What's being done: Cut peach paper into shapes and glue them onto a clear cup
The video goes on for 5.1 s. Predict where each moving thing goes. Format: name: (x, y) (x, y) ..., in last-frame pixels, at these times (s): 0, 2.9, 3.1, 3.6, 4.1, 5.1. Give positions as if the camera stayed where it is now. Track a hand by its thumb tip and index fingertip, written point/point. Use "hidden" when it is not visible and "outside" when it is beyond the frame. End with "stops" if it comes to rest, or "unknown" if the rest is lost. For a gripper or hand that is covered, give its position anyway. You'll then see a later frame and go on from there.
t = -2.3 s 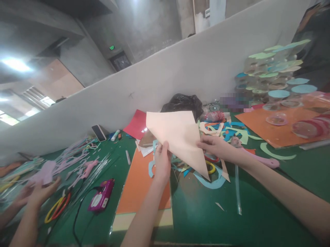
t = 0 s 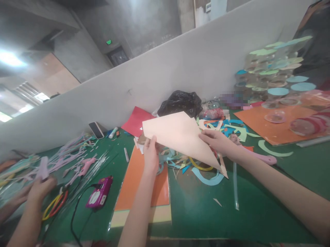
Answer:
peach paper sheet: (179, 134) (95, 166) (115, 143) (152, 131) (183, 148) (160, 132)
scissors with yellow and red handles: (199, 163) (199, 163) (199, 163) (193, 154) (204, 165) (196, 155)
left hand: (155, 135)/(156, 134) (67, 183)/(68, 155) (87, 149)/(89, 131) (107, 120)/(119, 118) (162, 125)/(164, 125) (156, 136)/(155, 131)
right hand: (197, 134)/(205, 142) (200, 144)/(208, 150) (196, 155)/(206, 160) (191, 169)/(182, 150) (188, 152)/(189, 157) (199, 156)/(202, 153)

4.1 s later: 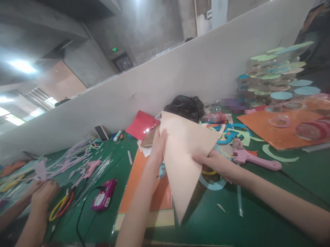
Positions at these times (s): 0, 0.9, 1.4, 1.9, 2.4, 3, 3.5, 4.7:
peach paper sheet: (186, 152) (163, 136) (163, 135) (159, 133) (164, 134) (164, 134) (169, 135) (174, 138)
scissors with yellow and red handles: (207, 169) (199, 159) (202, 149) (207, 151) (215, 153) (217, 152) (217, 154) (215, 157)
left hand: (165, 129)/(168, 129) (159, 139)/(158, 135) (158, 139)/(158, 135) (155, 139)/(152, 135) (159, 141)/(158, 137) (160, 141)/(158, 137) (164, 141)/(162, 138) (168, 143)/(166, 139)
right hand: (191, 156)/(192, 161) (202, 160)/(206, 157) (207, 153)/(207, 147) unknown

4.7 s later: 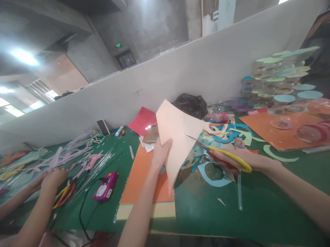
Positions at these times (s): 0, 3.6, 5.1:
peach paper sheet: (176, 134) (188, 143) (190, 144)
left hand: (171, 139)/(169, 135) (185, 145)/(183, 142) (183, 144)/(187, 146)

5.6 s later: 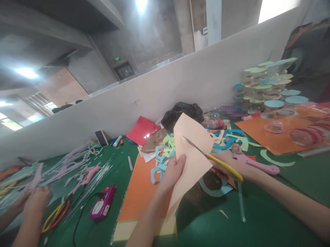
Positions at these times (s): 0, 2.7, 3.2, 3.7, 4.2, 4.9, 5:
peach paper sheet: (191, 156) (198, 186) (179, 157) (170, 152) (181, 150) (200, 153) (200, 153)
scissors with yellow and red handles: (211, 159) (215, 160) (211, 162) (207, 165) (206, 179) stops
peach paper offcut strip: hidden (208, 138) (201, 147) stops
left hand: (184, 154)/(188, 162) (197, 168)/(189, 180) (171, 147)/(171, 144) (163, 145)/(164, 141) (173, 149)/(172, 144) (183, 151)/(182, 150) (185, 152)/(183, 151)
right hand: (203, 164)/(210, 168) (202, 157)/(215, 167) unknown

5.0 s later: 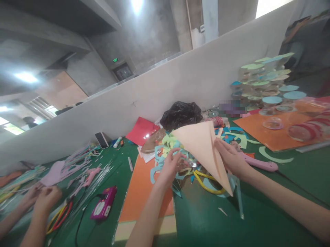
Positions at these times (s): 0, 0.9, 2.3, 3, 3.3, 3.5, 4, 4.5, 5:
peach paper sheet: (197, 152) (197, 145) (192, 151) (198, 164) (204, 186) (207, 192) (198, 171) (200, 171) (201, 171)
left hand: (183, 151)/(181, 150) (177, 153)/(177, 146) (174, 152)/(172, 147) (168, 159)/(172, 158) (180, 159)/(186, 163) (197, 179)/(201, 165) (193, 160)/(190, 153) (199, 169)/(198, 165) (200, 169)/(198, 164)

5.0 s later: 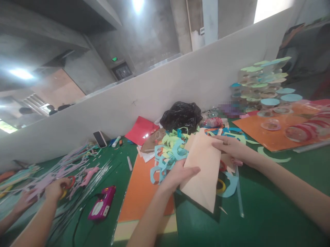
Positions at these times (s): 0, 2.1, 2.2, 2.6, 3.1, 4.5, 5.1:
peach paper sheet: (202, 170) (206, 154) (208, 152) (206, 151) (201, 170) (206, 179) (209, 200)
left hand: (201, 168)/(199, 164) (194, 163)/(191, 168) (193, 162)/(190, 168) (189, 162)/(186, 166) (189, 157)/(189, 165) (196, 165)/(190, 173) (202, 175)/(197, 186)
right hand: (210, 144)/(206, 141) (218, 135)/(217, 135) unknown

